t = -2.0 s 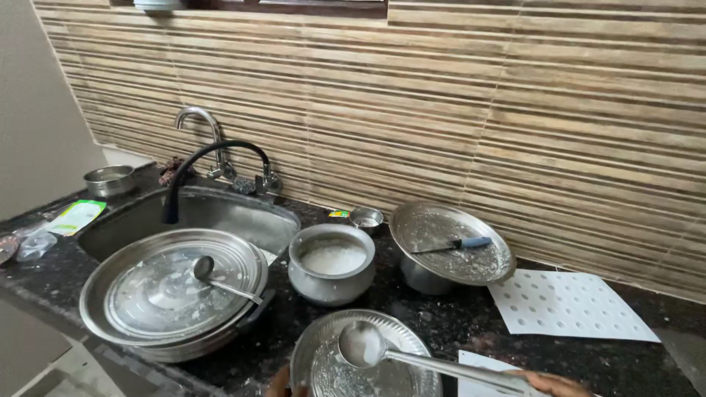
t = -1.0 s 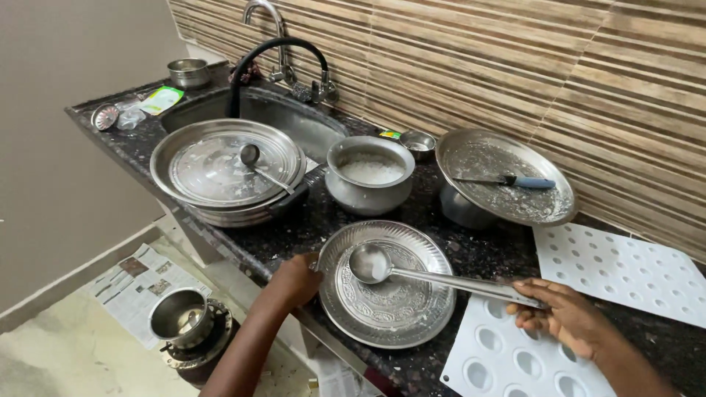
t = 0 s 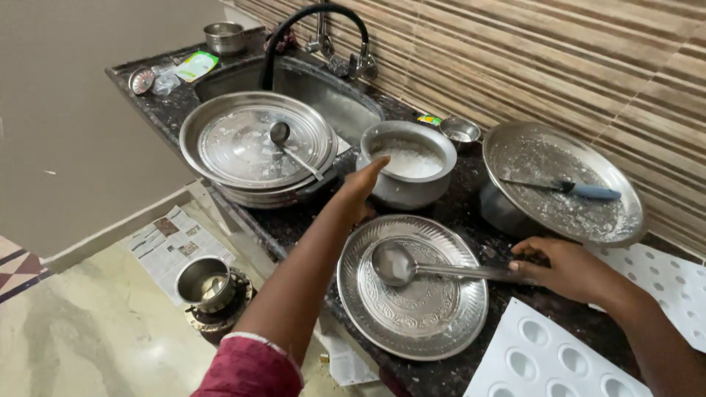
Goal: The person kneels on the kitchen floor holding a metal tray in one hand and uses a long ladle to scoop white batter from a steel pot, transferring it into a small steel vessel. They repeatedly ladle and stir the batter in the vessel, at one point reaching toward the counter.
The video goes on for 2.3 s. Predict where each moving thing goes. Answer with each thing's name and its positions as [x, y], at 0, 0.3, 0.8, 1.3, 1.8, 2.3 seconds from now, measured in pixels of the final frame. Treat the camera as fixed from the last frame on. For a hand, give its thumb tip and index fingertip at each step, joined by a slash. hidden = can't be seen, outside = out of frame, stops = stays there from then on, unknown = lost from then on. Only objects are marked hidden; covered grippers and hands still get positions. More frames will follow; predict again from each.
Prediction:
round aluminium pot with white contents: [407, 164] [403, 163] [312, 258] [162, 354] [167, 354] [146, 347]
left hand: [391, 155]/[373, 170] [396, 168]/[365, 176] [314, 271]/[306, 244] [180, 377]/[163, 362] [185, 384]/[155, 388] [167, 374]/[140, 374]
right hand: [510, 267]/[516, 255] [536, 280]/[538, 264] [352, 239]/[341, 195] outside/[165, 356] [185, 387]/[174, 369] [171, 334]/[182, 349]

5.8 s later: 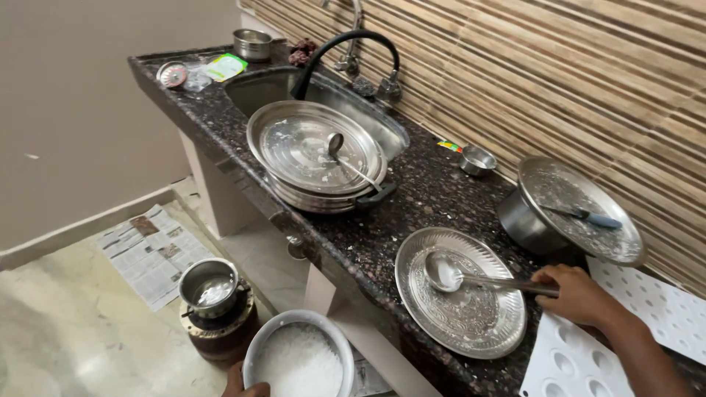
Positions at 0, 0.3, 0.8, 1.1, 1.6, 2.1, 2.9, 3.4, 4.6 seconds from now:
long steel ladle: [494, 282] [491, 279] [499, 261] [362, 319] [234, 365] [218, 375] [222, 313] [219, 307] [250, 279]
round aluminium pot with white contents: [299, 358] [295, 357] [285, 358] [271, 359] [181, 364] [157, 363] [194, 320] [174, 308] [154, 342]
left hand: outside/[246, 375] [263, 388]/[262, 373] [255, 385]/[244, 363] [240, 384]/[217, 361] [150, 387]/[113, 390] [126, 388]/[79, 381] [164, 345]/[146, 341] [147, 329]/[124, 322] [135, 362]/[105, 380]
right hand: [548, 305]/[536, 274] [541, 302]/[534, 283] [550, 293]/[559, 286] [419, 337]/[417, 321] [297, 368]/[267, 352] [252, 382]/[245, 380] [249, 312]/[249, 314] [243, 307]/[245, 309] [261, 285]/[266, 285]

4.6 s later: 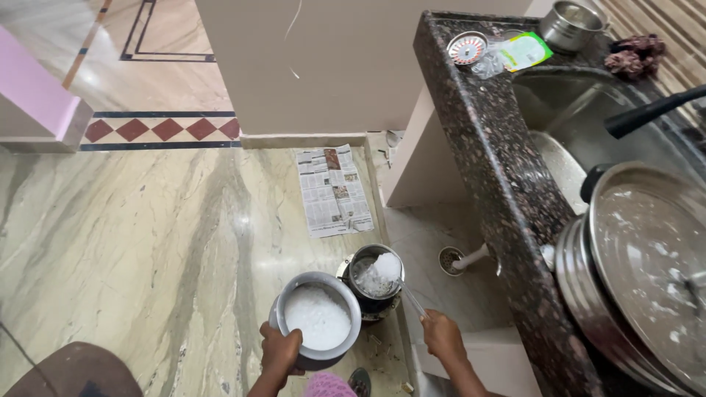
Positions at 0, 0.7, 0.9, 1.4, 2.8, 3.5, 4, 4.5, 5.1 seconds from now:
long steel ladle: [411, 300] [414, 298] [419, 309] [352, 329] [421, 306] [419, 297] [436, 340] outside outside
round aluminium pot with white contents: [316, 319] [307, 323] [309, 322] [322, 315] [323, 311] [303, 312] [360, 317] [438, 392] outside
left hand: [299, 335]/[269, 324] [289, 341]/[255, 331] [292, 337]/[258, 328] [304, 324]/[268, 304] [311, 322]/[274, 309] [291, 328]/[251, 318] [327, 328]/[300, 298] outside/[404, 332] outside
right hand: [421, 317]/[422, 316] [423, 312]/[424, 299] [434, 328]/[432, 318] [386, 356]/[375, 339] [431, 330]/[429, 323] [431, 312]/[432, 304] [482, 392]/[472, 370] outside outside

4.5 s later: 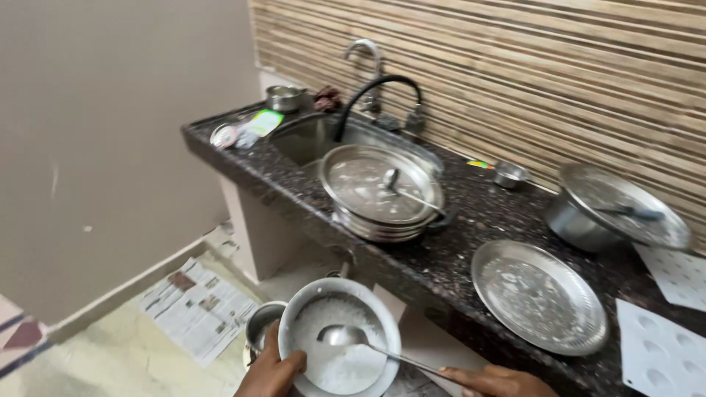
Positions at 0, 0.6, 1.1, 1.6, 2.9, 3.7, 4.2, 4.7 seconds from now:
embossed round metal tray: [538, 297] [538, 297] [538, 297] [538, 297] [504, 298] [192, 392] [179, 379] [183, 373]
long steel ladle: [403, 358] [577, 262] [544, 203] [531, 193] [536, 219] [331, 304] [312, 324] [294, 329]
round aluminium pot with white contents: [339, 340] [454, 258] [472, 208] [472, 207] [483, 200] [483, 200] hidden hidden
left hand: [299, 359]/[286, 318] [453, 255]/[427, 234] [487, 209]/[465, 212] [485, 197]/[453, 203] [425, 303]/[411, 294] outside outside outside
right hand: [470, 395]/[444, 374] [638, 293]/[603, 270] [571, 204]/[569, 210] [552, 191]/[549, 195] [573, 235]/[555, 234] [351, 308]/[340, 307] [326, 326]/[318, 317] [310, 330]/[309, 331]

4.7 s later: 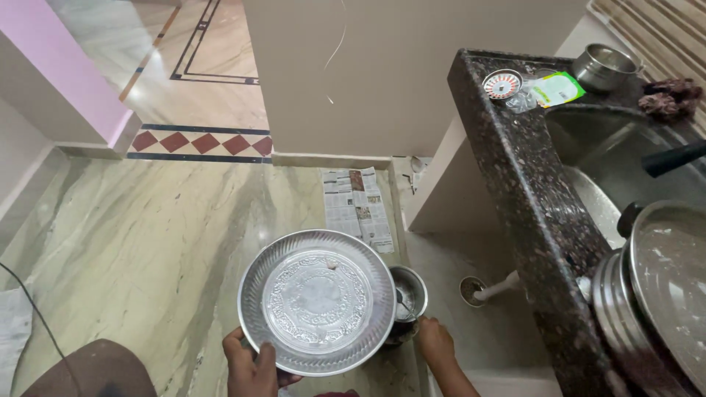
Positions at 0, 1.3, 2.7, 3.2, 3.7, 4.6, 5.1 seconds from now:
long steel ladle: [409, 312] [419, 306] [418, 310] [425, 323] [420, 314] [407, 310] [409, 324]
right hand: [423, 327]/[420, 325] [431, 323]/[427, 317] [428, 326]/[428, 327] [438, 338]/[432, 343] [427, 324]/[429, 318] [419, 322]/[419, 322] [418, 338]/[422, 339]

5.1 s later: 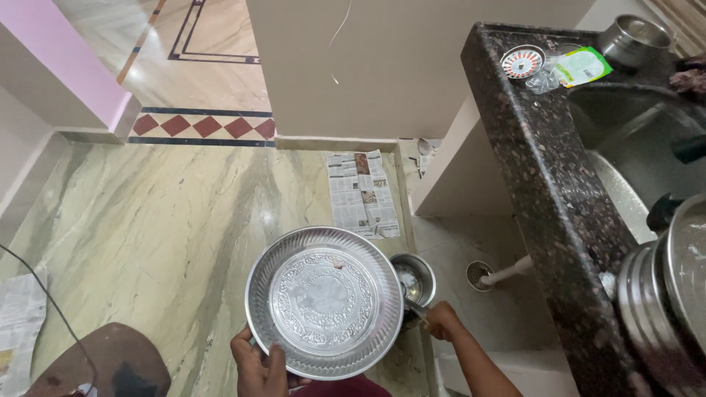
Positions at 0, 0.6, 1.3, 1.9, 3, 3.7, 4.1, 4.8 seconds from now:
long steel ladle: [417, 309] [427, 287] [435, 298] [419, 302] [427, 292] [423, 298] [426, 285] [426, 296]
right hand: [426, 322]/[430, 323] [439, 295]/[439, 297] [444, 306]/[442, 305] [434, 313]/[434, 316] [444, 300]/[444, 303] [438, 306]/[433, 304] [445, 299]/[440, 298] [434, 309]/[439, 304]

